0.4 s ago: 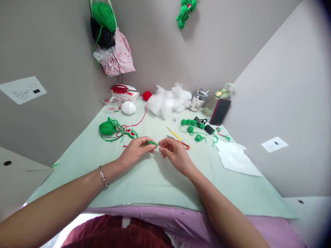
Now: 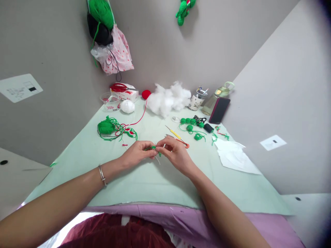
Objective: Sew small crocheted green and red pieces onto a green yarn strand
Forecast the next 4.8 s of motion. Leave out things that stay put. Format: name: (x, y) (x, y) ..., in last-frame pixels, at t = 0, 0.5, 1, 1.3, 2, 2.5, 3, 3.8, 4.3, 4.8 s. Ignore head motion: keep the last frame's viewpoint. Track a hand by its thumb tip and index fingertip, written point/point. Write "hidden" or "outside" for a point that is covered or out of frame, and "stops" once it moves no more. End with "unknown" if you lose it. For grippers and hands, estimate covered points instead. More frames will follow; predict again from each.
small green and red crocheted piece: (154, 148) (157, 156) (156, 154) (153, 143) (149, 139) (150, 142) (150, 141) (144, 131) (143, 134) (143, 134)
orange thread snips: (178, 141) (178, 141) (178, 141) (175, 140) (163, 142) (162, 144) (170, 140) (173, 139) stops
sewing needle: (156, 147) (163, 141) hidden hidden hidden hidden hidden hidden (152, 143) (154, 146)
short green yarn strand: (159, 153) (163, 152) (167, 146) (163, 144) (153, 134) (154, 135) (152, 136) (152, 136) (152, 142) (150, 152)
left hand: (158, 152)/(157, 154) (161, 161)/(159, 163) (160, 156)/(159, 158) (155, 145)/(155, 146) (151, 141)/(154, 135) (153, 145)/(157, 139) (152, 142)/(152, 141) (144, 129)/(140, 129) (150, 145)/(156, 141) (152, 149)/(152, 151)
right hand: (158, 148)/(157, 149) (165, 137)/(165, 141) (178, 130)/(179, 133) (174, 135)/(174, 131) (162, 143)/(161, 148) (158, 144)/(158, 151) (166, 137)/(167, 134) (154, 146)/(154, 145) (156, 148)/(153, 149) (156, 143)/(157, 146)

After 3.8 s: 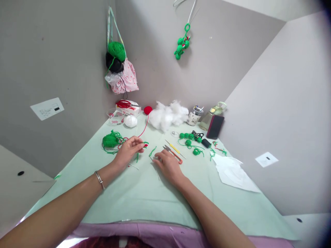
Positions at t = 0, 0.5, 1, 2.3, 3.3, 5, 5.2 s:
short green yarn strand: (152, 152) (154, 157) (152, 167) (160, 161) (161, 160) hidden hidden
left hand: (146, 144)/(143, 144) (151, 159)/(157, 155) (153, 163)/(153, 165) (155, 163)/(151, 166) (155, 159)/(153, 162) (114, 142)/(112, 144) unknown
right hand: (155, 160)/(154, 159) (156, 162)/(154, 163) (156, 157)/(157, 160) (160, 154)/(164, 158) (159, 160)/(161, 161) (172, 150)/(170, 145) (176, 147)/(172, 142)

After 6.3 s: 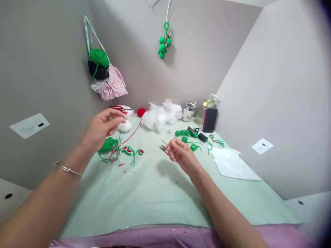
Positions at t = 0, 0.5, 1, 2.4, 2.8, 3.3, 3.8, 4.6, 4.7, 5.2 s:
black thread length: (119, 139) (147, 131) (134, 132) (160, 153) (158, 153) (158, 154) stops
left hand: (125, 120)/(124, 117) (128, 115)/(128, 113) (97, 116)/(96, 116) (154, 156)/(161, 147) (151, 157)/(157, 144) (153, 157)/(159, 145) (154, 158)/(159, 146) (155, 158)/(161, 148) stops
right hand: (172, 142)/(173, 148) (169, 146)/(170, 153) (173, 141)/(175, 147) (164, 149)/(166, 151) (160, 154)/(158, 154) (160, 155)/(158, 159) stops

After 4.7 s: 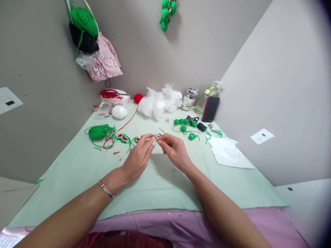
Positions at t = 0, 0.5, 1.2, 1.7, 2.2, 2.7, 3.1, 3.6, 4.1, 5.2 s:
sewing needle: (156, 140) (155, 141) (153, 141) (152, 141) (150, 142) (142, 139) (147, 141) (149, 144) (128, 137) (158, 141)
black thread length: (156, 143) (155, 144) (154, 143) (153, 142) (153, 141) (152, 135) (159, 133) (163, 139) (162, 133) (160, 153)
left hand: (152, 146)/(160, 136) (151, 147)/(160, 138) (152, 143)/(153, 143) (151, 141)/(151, 145) (148, 143)/(148, 149) (142, 139)/(140, 141) (144, 145)/(143, 147) (149, 146)/(148, 146) (128, 138)/(127, 142) (148, 146)/(146, 152)
right hand: (158, 143)/(157, 146) (157, 143)/(158, 147) (157, 146)/(156, 149) (157, 146)/(155, 149) (159, 144)/(158, 148) (165, 137)/(165, 139) (174, 130)/(174, 133) (187, 125)/(189, 125) (205, 119)/(206, 122) (158, 141)/(160, 144)

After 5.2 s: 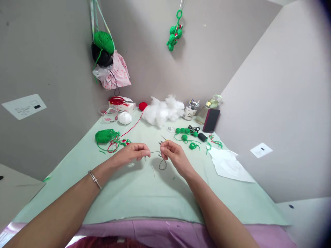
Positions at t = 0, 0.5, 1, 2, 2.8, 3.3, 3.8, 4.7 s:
small green and red crocheted piece: hidden hidden (141, 145) (147, 147) (148, 149) stops
sewing needle: (160, 148) (159, 148) (159, 151) (154, 153) stops
black thread length: (161, 159) (159, 157) (158, 162) (158, 165) stops
left hand: (150, 152)/(148, 157) (143, 141)/(141, 147) (140, 147)/(144, 146) (149, 146)/(150, 146) (149, 146)/(148, 147) (142, 139)/(144, 130) (150, 147)/(150, 146) (150, 147)/(151, 147)
right hand: (160, 148)/(162, 151) (159, 148)/(160, 151) (161, 152)/(159, 156) (157, 154)/(154, 156) (155, 154)/(153, 156) (156, 153)/(153, 154) (156, 153)/(153, 154) (157, 153)/(152, 151)

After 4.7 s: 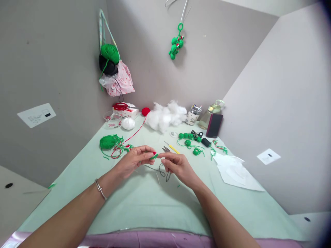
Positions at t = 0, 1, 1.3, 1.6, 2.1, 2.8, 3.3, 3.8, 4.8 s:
small green and red crocheted piece: (155, 155) (157, 165) (159, 170) (155, 165) (156, 164) (155, 164) (155, 164) (155, 160) (154, 157)
sewing needle: (159, 158) (158, 162) (177, 149) (214, 136) (162, 158) (179, 145) (180, 145) (180, 146) (159, 162)
black thread length: (164, 172) (161, 177) (163, 167) (180, 154) (163, 166) (168, 153) (168, 153) (171, 155) (160, 169)
left hand: (155, 153)/(155, 154) (160, 166)/(157, 167) (160, 170)/(158, 169) (157, 165)/(155, 164) (157, 163)/(156, 162) (156, 163)/(155, 163) (156, 164)/(155, 163) (156, 160)/(154, 158) (156, 158)/(153, 157)
right hand: (162, 160)/(156, 157) (158, 163)/(160, 168) (181, 144)/(182, 148) (213, 135)/(214, 138) (165, 158)/(161, 158) (179, 145)/(179, 149) (181, 144)/(180, 147) (181, 145)/(177, 139) (163, 165)/(157, 149)

